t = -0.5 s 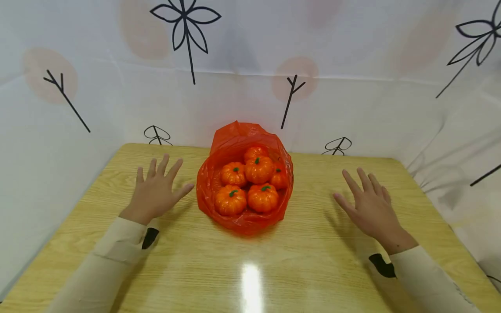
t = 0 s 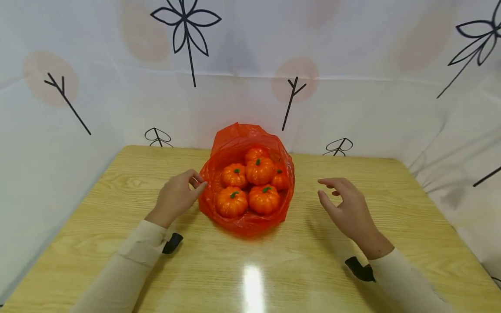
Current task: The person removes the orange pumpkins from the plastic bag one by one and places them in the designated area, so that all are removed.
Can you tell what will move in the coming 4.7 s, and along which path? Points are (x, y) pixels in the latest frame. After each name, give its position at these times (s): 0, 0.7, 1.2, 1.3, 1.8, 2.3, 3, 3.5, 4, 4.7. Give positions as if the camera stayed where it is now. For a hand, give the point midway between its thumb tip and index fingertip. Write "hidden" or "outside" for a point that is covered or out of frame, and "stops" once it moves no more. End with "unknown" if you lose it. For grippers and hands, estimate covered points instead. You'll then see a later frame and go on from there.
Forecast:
small orange pumpkin: (260, 170) (260, 170) (260, 170) (260, 170) (260, 170) (260, 170) (260, 172) (260, 172) (280, 157) (308, 149)
left hand: (210, 186) (208, 189) (208, 191) (208, 191) (209, 193) stops
right hand: (327, 189) (301, 177) (287, 169) (283, 167) (270, 166) (270, 169) (269, 174) (271, 175) (290, 159) (320, 150)

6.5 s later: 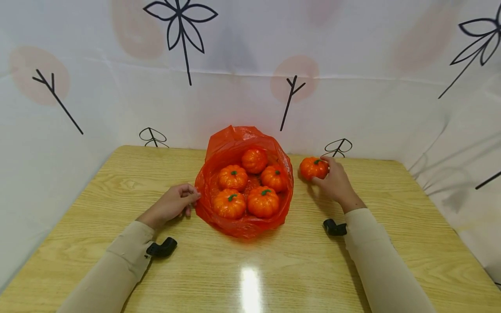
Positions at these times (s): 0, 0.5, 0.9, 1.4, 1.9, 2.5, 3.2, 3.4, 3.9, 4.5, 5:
right hand: (325, 168) (325, 169) (325, 169) (323, 169) (327, 158) (326, 152) (309, 154) (301, 158) (276, 178) (266, 195) (267, 197)

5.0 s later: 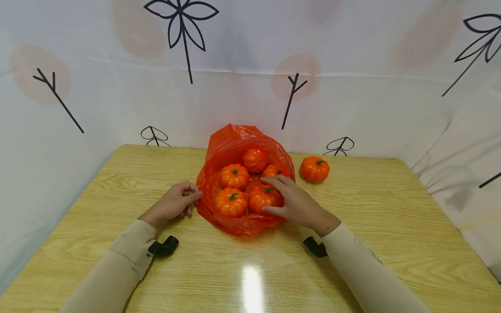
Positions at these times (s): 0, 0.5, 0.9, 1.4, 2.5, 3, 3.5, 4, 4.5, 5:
small orange pumpkin: (265, 200) (264, 200) (264, 200) (265, 201) (264, 201) (264, 191) (279, 180) (288, 173) (301, 167) (312, 162)
right hand: (268, 196) (269, 200) (269, 201) (268, 204) (267, 204) (269, 195) (285, 185) (295, 176) (307, 169) (319, 164)

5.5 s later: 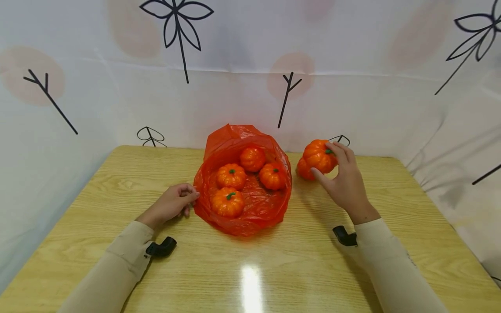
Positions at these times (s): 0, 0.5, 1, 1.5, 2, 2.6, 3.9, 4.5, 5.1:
small orange pumpkin: (320, 156) (333, 154) (341, 156) (342, 158) (343, 162) (342, 169) (341, 174) stops
right hand: (328, 157) (341, 153) (348, 153) (351, 155) (351, 159) (348, 165) (349, 172) (349, 171) (352, 160)

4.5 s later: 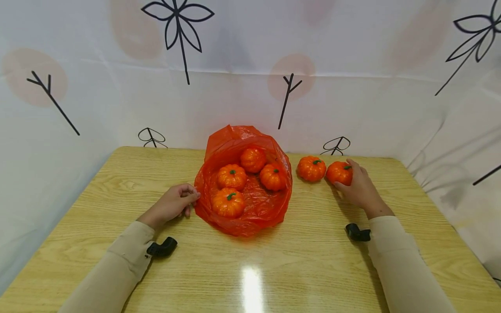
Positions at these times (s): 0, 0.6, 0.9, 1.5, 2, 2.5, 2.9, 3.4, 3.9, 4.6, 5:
right hand: (349, 171) (352, 161) (347, 159) (326, 163) (319, 165) (307, 166) (293, 168) (266, 173) (236, 182) (228, 196) (229, 201)

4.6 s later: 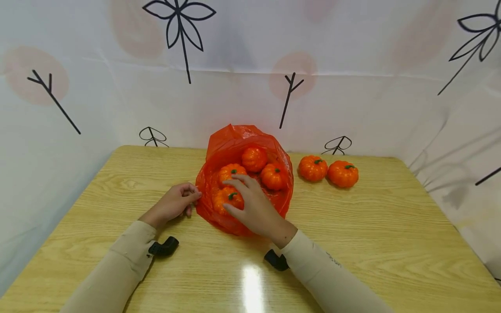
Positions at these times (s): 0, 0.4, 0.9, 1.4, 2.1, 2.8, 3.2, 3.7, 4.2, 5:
small orange pumpkin: (229, 202) (229, 202) (229, 203) (229, 203) (228, 203) (228, 204) (229, 203) (234, 199) (237, 195) (247, 184)
right hand: (229, 196) (230, 201) (230, 205) (232, 205) (231, 205) (231, 206) (232, 206) (237, 201) (242, 198) (251, 189)

